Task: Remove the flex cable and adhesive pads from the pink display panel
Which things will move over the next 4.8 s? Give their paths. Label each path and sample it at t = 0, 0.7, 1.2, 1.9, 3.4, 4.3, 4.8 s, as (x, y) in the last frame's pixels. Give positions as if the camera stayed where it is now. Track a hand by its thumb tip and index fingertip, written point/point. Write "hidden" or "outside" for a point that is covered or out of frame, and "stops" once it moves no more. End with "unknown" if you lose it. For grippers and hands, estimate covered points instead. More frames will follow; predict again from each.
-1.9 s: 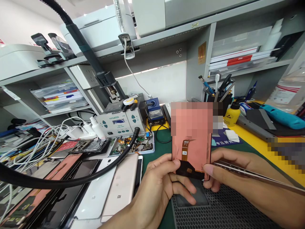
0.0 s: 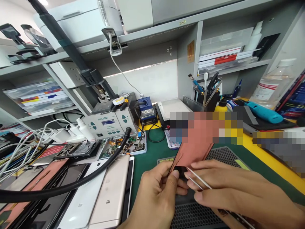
pink display panel with flex cable: (194, 146) (203, 153) (201, 157) (179, 150) (182, 149) (185, 144) (179, 142)
metal tweezers: (222, 198) (242, 188) (244, 187) (245, 177) (235, 179) (233, 178) (234, 173)
left hand: (187, 170)/(190, 167) (189, 170)/(194, 178) (183, 168)/(197, 175) (184, 171)/(184, 165) (185, 169)/(184, 167) (184, 168)/(186, 168) (179, 163)/(182, 163)
right hand: (216, 201)/(198, 202) (220, 177)/(212, 175) (213, 169)/(209, 172) (202, 166)/(200, 167) (198, 176)/(204, 185) (197, 176)/(203, 185) (198, 172)/(200, 176)

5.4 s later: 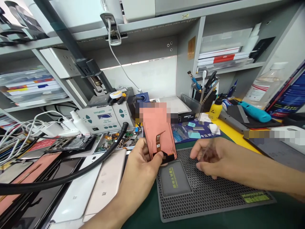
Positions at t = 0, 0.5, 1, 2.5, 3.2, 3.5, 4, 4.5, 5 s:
pink display panel with flex cable: (158, 133) (162, 141) (166, 141) (155, 148) (160, 152) (161, 153) (159, 153) (159, 153) (147, 139)
metal tweezers: (207, 152) (202, 140) (201, 139) (186, 138) hidden hidden hidden hidden hidden
left hand: (167, 150)/(162, 141) (169, 148)/(172, 147) (174, 156)/(179, 157) (162, 170)/(182, 169) (174, 167)/(173, 182) (178, 169)/(171, 182) (169, 169)/(168, 181) (175, 169)/(171, 175) (162, 153)/(162, 164)
right hand: (198, 167)/(194, 163) (189, 152)/(190, 158) (182, 149)/(183, 154) (172, 149)/(173, 154) (196, 134)/(192, 133) (202, 122)/(203, 119) (202, 127)/(202, 123) (197, 128)/(200, 127) (187, 134)/(189, 130)

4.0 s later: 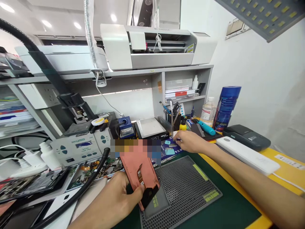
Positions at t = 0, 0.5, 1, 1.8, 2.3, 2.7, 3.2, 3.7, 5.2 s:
pink display panel with flex cable: (139, 173) (139, 172) (128, 162) (125, 160) (136, 171) (141, 174) (142, 175) (142, 177) (141, 169)
small white wipe: (183, 144) (183, 144) (183, 144) (183, 144) (183, 144) (183, 144) (184, 145) (186, 134) (184, 140)
left hand: (147, 186)/(147, 198) (151, 184)/(150, 192) (141, 172)/(141, 183) (134, 167)/(139, 178) (149, 181)/(151, 193) (152, 184)/(150, 200) (155, 183)/(154, 200) (152, 185)/(152, 206) (146, 183)/(153, 192)
right hand: (174, 143)/(174, 140) (171, 145)/(173, 143) (164, 151)/(166, 147) (159, 155)/(159, 147) (155, 160)/(155, 153) (155, 156)/(155, 150) (180, 142)/(181, 140) (185, 133)/(187, 132) (161, 177)/(164, 179)

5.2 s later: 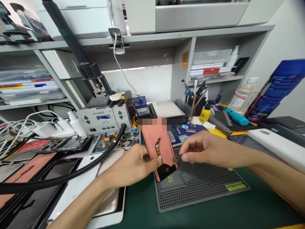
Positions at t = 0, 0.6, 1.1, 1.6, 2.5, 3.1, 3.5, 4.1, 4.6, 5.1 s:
small razor blade: (178, 155) (168, 160) (167, 160) (167, 161) (168, 163) (168, 162) (167, 159) (165, 160) stops
left hand: (165, 161)/(171, 170) (164, 161)/(173, 167) (164, 161)/(170, 172) (164, 161)/(170, 169) (160, 162)/(167, 169) (160, 161)/(166, 165) (162, 161)/(165, 171) (161, 163)/(164, 172) (160, 162)/(166, 165) (161, 162)/(161, 169)
right hand: (181, 158)/(183, 161) (170, 159)/(172, 164) (172, 158)/(172, 164) (172, 159)/(173, 166) (173, 162)/(170, 166) (173, 161)/(170, 165) (172, 159)/(168, 164) (170, 159)/(166, 160) (170, 158)/(166, 161) (169, 159)/(167, 163)

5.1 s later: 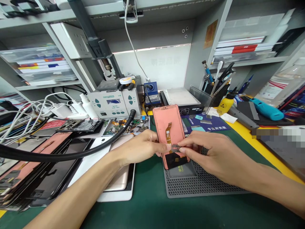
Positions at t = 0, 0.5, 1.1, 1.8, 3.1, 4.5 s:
pink display panel with flex cable: (170, 136) (170, 136) (171, 135) (170, 135) (168, 128) (189, 136)
small razor blade: (175, 148) (175, 148) (177, 150) (176, 150) (183, 140) (194, 142)
left hand: (174, 151)/(173, 157) (172, 151)/(173, 159) (174, 148)/(175, 159) (174, 146)/(172, 158) (175, 139)/(176, 146) (186, 146)/(191, 142)
right hand: (182, 149)/(179, 152) (182, 149)/(179, 153) (182, 150)/(179, 154) (181, 152)/(180, 156) (185, 140)/(188, 146) (199, 143)/(190, 141)

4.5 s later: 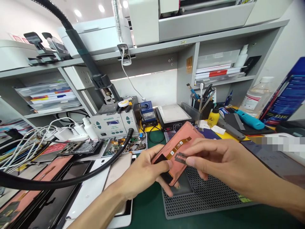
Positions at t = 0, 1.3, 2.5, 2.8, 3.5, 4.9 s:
pink display panel with flex cable: (179, 153) (183, 160) (183, 160) (182, 160) (184, 161) (184, 164)
small razor blade: (182, 158) (175, 158) stops
left hand: (176, 163)/(181, 159) (186, 178)/(190, 175) (185, 178)/(187, 172) (187, 177)/(186, 171) (187, 178)/(190, 177) (186, 181)/(192, 181)
right hand: (185, 160)/(179, 158) (180, 157)/(179, 164) (178, 161)/(178, 168) (176, 161)/(176, 170) (179, 158)/(178, 165) (178, 160)/(179, 168)

